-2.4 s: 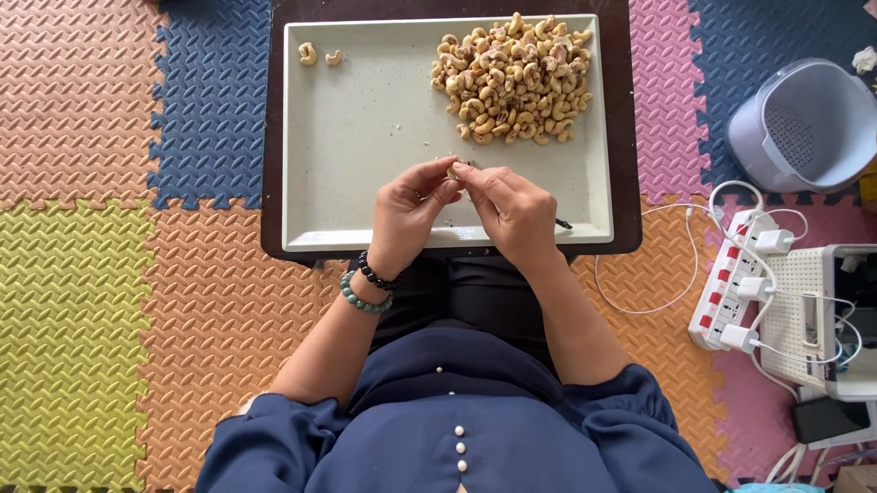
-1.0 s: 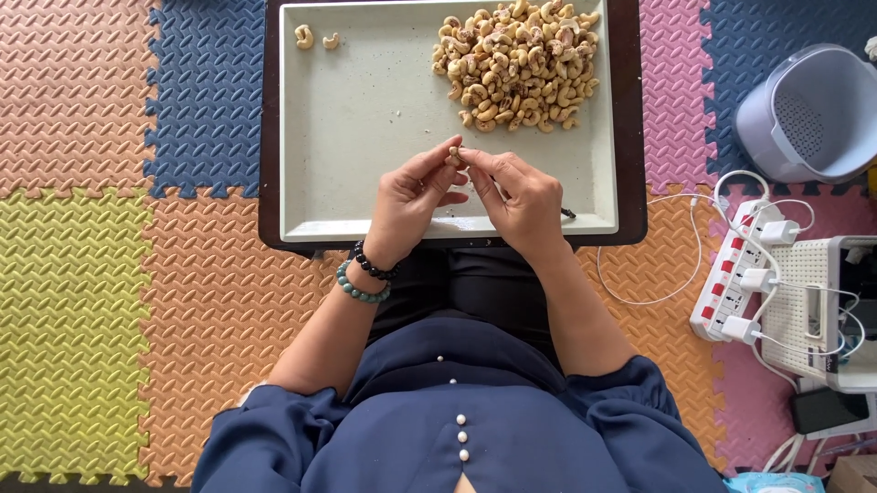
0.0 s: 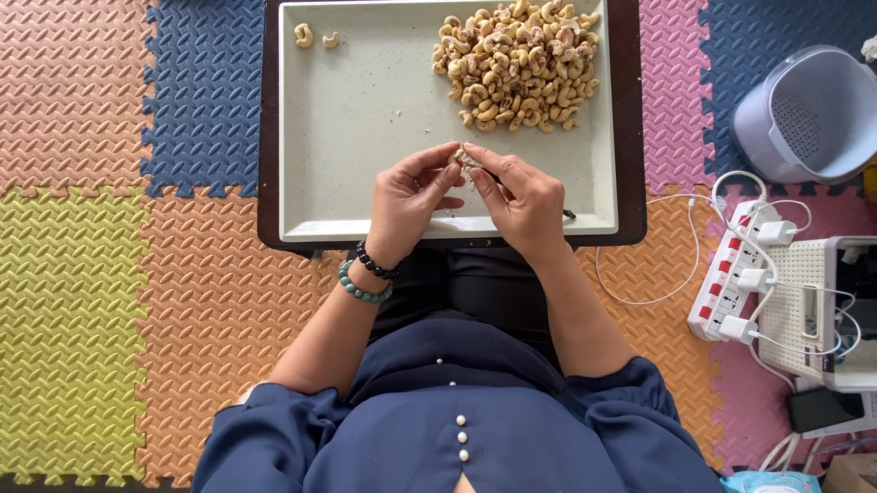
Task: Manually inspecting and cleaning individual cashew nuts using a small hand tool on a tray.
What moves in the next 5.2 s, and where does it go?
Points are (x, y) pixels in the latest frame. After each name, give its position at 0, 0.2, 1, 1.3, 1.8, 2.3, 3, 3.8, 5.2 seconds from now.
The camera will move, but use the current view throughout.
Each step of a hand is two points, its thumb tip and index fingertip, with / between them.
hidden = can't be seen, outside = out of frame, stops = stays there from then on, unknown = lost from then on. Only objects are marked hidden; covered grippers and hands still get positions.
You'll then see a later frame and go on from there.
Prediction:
small cashew nut: (458, 156) (458, 160) (459, 161) (458, 161) (457, 166) (455, 168) (457, 165) (371, 70) (329, 59)
left hand: (455, 168)/(453, 145) (457, 173)/(454, 147) (460, 170)/(455, 151) (461, 172)/(453, 148) (461, 174)/(452, 155) (462, 176)/(449, 163) (462, 178)/(450, 167) (377, 71)/(370, 63) (455, 138)/(454, 131)

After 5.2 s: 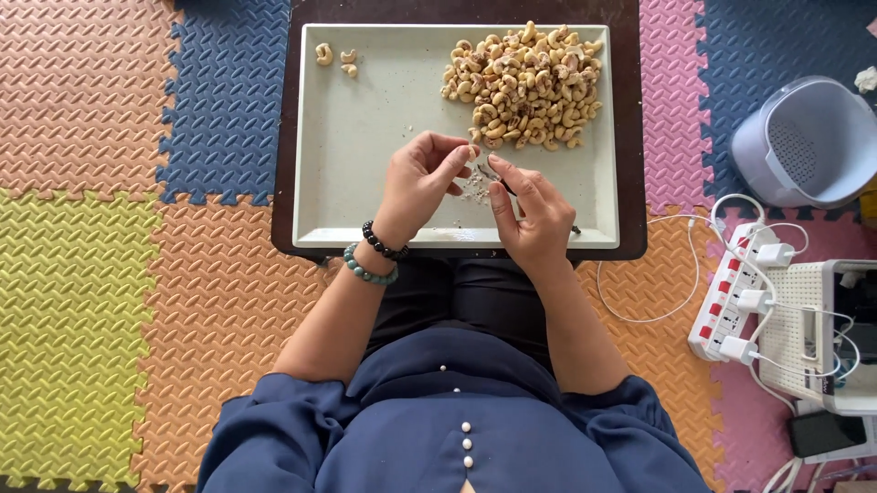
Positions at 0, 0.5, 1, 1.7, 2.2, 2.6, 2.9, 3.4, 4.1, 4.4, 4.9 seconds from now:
curved cashew nut: (473, 151) (471, 156) (475, 169) (470, 163) (468, 161) (467, 163) (467, 161) (469, 164) (469, 166) (466, 161) (464, 160)
left hand: (465, 149)/(464, 143) (461, 156)/(470, 139) (468, 169)/(480, 151) (463, 169)/(468, 151) (465, 171)/(467, 155) (464, 172)/(466, 157) (463, 169)/(465, 156) (470, 175)/(467, 158) (469, 177)/(465, 161) (465, 168)/(465, 151) (455, 162)/(462, 147)
right hand: (493, 181)/(490, 156) (489, 175)/(481, 159) (488, 179)/(482, 157) (483, 179)/(473, 165) (484, 179)/(473, 168) (484, 180)/(472, 169) (484, 180)/(472, 168) (486, 177)/(475, 167) (484, 179)/(473, 165) (488, 173)/(476, 160) (486, 176)/(475, 155)

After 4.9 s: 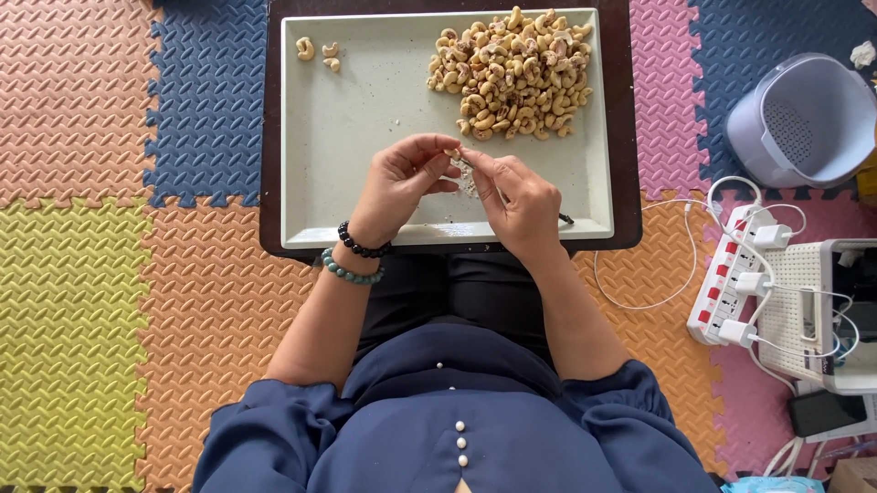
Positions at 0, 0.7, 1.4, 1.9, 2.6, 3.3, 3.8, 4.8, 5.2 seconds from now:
curved cashew nut: (452, 153) (452, 157) (347, 42) (350, 51) stops
curved cashew nut: hidden hidden hidden hidden (448, 83) (446, 149) (449, 158) stops
left hand: (445, 156)/(452, 140) (448, 161)/(451, 138) (338, 50)/(349, 35) (433, 79)/(431, 78) (441, 101)/(445, 83) (450, 167)/(443, 131) (452, 174)/(446, 139) stops
right hand: (475, 169)/(463, 149) (473, 171)/(462, 158) (475, 174)/(466, 154) (475, 173)/(468, 155) (485, 166)/(481, 146) (463, 170)/(454, 158) (464, 174)/(455, 163) (458, 176)/(453, 165) (457, 175)/(451, 167)

